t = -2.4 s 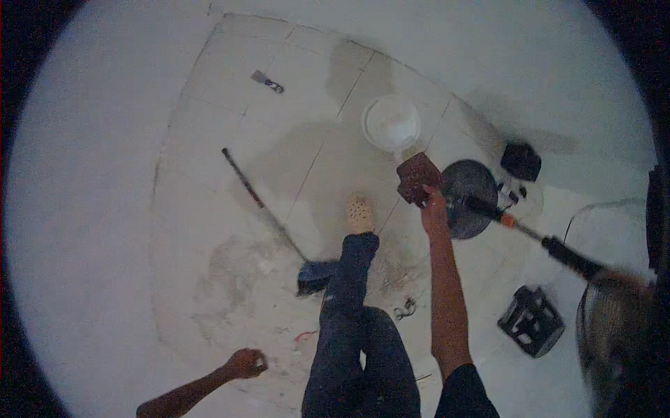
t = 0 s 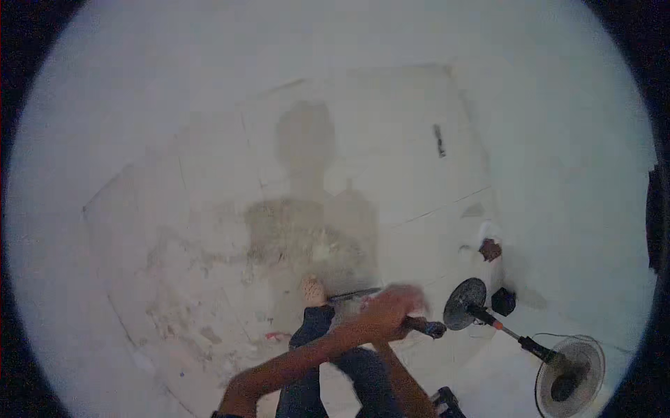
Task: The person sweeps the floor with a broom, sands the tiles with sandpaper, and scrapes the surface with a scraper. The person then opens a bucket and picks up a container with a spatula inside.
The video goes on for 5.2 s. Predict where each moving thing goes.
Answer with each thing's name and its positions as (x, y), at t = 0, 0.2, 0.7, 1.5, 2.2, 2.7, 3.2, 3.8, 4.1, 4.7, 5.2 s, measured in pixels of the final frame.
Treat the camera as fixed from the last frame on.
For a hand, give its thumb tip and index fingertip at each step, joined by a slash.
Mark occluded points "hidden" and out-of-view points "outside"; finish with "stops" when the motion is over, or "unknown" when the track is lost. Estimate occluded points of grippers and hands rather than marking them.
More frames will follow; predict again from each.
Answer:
broom with blue head: (361, 306) (385, 357) (308, 362) (313, 216) (350, 381) (341, 295) (331, 369) (299, 274) (294, 357) (255, 304) (193, 232)
left hand: (414, 324)/(420, 294) (395, 398)/(417, 389) outside (207, 394)/(211, 374) (210, 402)/(213, 392) (213, 404)/(216, 396) (221, 389)/(221, 381) (197, 361)/(198, 354) (144, 332)/(143, 320) (72, 259)/(73, 252) (90, 222)/(91, 210)
right hand: (384, 306)/(392, 298) (399, 375)/(392, 360) (298, 417)/(287, 409) (303, 279)/(315, 262) outside (319, 368)/(327, 358) outside/(325, 416) (311, 342)/(318, 331) outside/(325, 411) (279, 379)/(283, 364) (214, 316)/(224, 304)

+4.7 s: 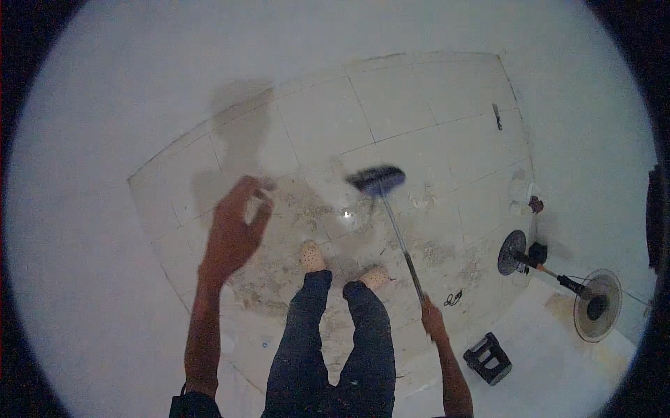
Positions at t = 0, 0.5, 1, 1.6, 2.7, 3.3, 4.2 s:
broom with blue head: (401, 240) (339, 182) (392, 298) (325, 216) (271, 238) (321, 296) (286, 294)
left hand: (253, 207)/(253, 197) (233, 169)/(230, 155) (319, 297)/(313, 282) (328, 253)/(330, 240) (303, 269)/(302, 261) (348, 346)/(347, 343) (311, 339)/(311, 336)
right hand: (414, 308)/(416, 293) (368, 259)/(371, 247) (409, 360)/(412, 348) (331, 289)/(337, 265) (307, 308)/(308, 290) (349, 381)/(353, 365) (307, 378)/(314, 365)

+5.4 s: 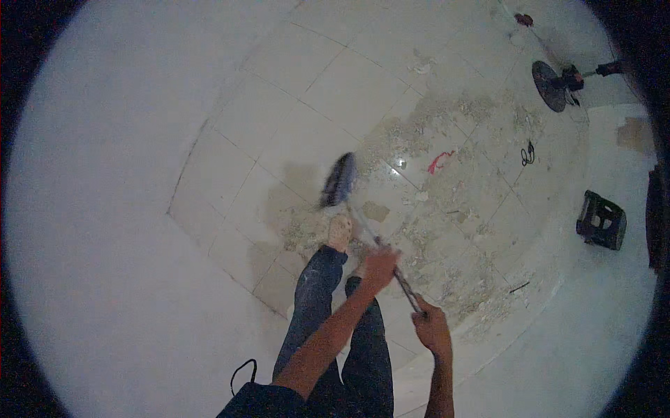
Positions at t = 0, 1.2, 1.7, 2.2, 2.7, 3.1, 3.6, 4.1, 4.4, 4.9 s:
broom with blue head: (372, 234) (197, 234) (314, 251) (206, 269) (322, 268) (348, 279) (319, 288) (351, 302) (302, 305) (356, 296)
left hand: (388, 264)/(393, 250) (223, 243)/(221, 237) (360, 274)/(359, 276) (237, 276)/(235, 269) (357, 288)/(356, 279) (395, 300)/(393, 284) (351, 296)/(348, 289) (389, 313)/(372, 305) (383, 345)/(375, 342) (380, 335)/(369, 334)
right hand: (411, 316)/(415, 294) (221, 269)/(222, 255) (326, 335)/(340, 322) (235, 307)/(232, 291) (367, 332)/(366, 316) (419, 351)/(419, 333) (371, 337)/(366, 321) (421, 352)/(421, 333) (371, 340)/(373, 321) (421, 320)/(420, 308)

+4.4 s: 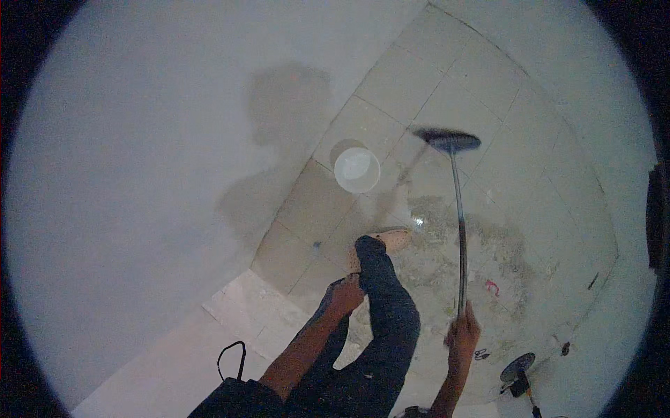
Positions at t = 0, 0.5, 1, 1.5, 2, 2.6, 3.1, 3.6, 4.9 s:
broom with blue head: (461, 211) (432, 253) (436, 250) (409, 183) (435, 315) (473, 241) (445, 321) (455, 258) (489, 79)
left hand: (355, 290)/(350, 277) (364, 280)/(356, 264) (391, 249)/(389, 231) (334, 274)/(342, 262) (342, 265)/(350, 255) (354, 273)/(355, 260) (351, 229)/(349, 219) (287, 265)/(289, 259) (470, 99)/(470, 89)
right hand: (460, 312)/(464, 301) (439, 335)/(440, 327) (433, 357)/(439, 344) (424, 262)/(427, 253) (425, 392)/(428, 386) (466, 315)/(464, 308) (432, 380)/(426, 378) (472, 337)/(478, 323) (496, 123)/(498, 114)

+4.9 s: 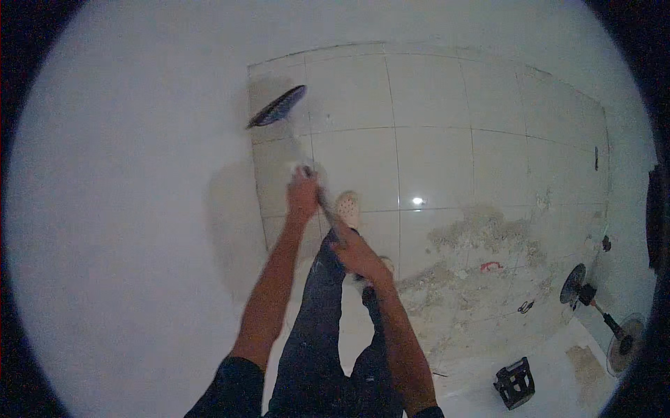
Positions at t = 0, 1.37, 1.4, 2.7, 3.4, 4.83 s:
broom with blue head: (304, 162) (353, 174) (361, 178) (460, 291) (501, 323) (588, 278)
left hand: (309, 188)/(303, 174) (355, 214)/(361, 203) (364, 220)/(369, 209) (441, 311)/(447, 303) (326, 210)/(322, 175) (625, 151)/(624, 148)
right hand: (327, 241)/(328, 216) (379, 279)/(386, 262) (388, 285)/(395, 268) (458, 371)/(462, 361) (477, 377)/(482, 371) (583, 275)/(585, 275)

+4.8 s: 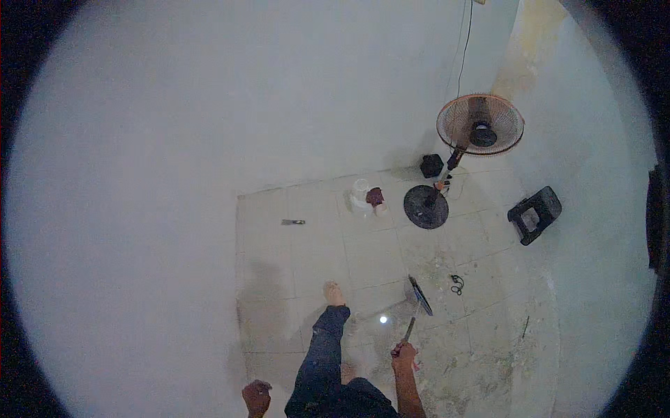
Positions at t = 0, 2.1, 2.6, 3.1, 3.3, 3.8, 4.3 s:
broom with blue head: (412, 319) (318, 276) (324, 287) (297, 299) (309, 305) (304, 325) (298, 361)
metal scraper: (293, 222) (315, 224) (299, 251) (253, 221) (260, 234) (235, 295) (233, 326)
left hand: (271, 388)/(269, 386) (315, 280)/(320, 275) (345, 297)/(342, 288) (328, 305)/(330, 297) (318, 314)/(320, 307) (311, 336)/(311, 331) (310, 369)/(309, 363)
right hand: (407, 340)/(406, 344) (335, 223)/(331, 223) (318, 242)/(318, 238) (288, 222)/(286, 219) (271, 237)/(269, 235) (236, 285)/(233, 286) (237, 313)/(235, 313)

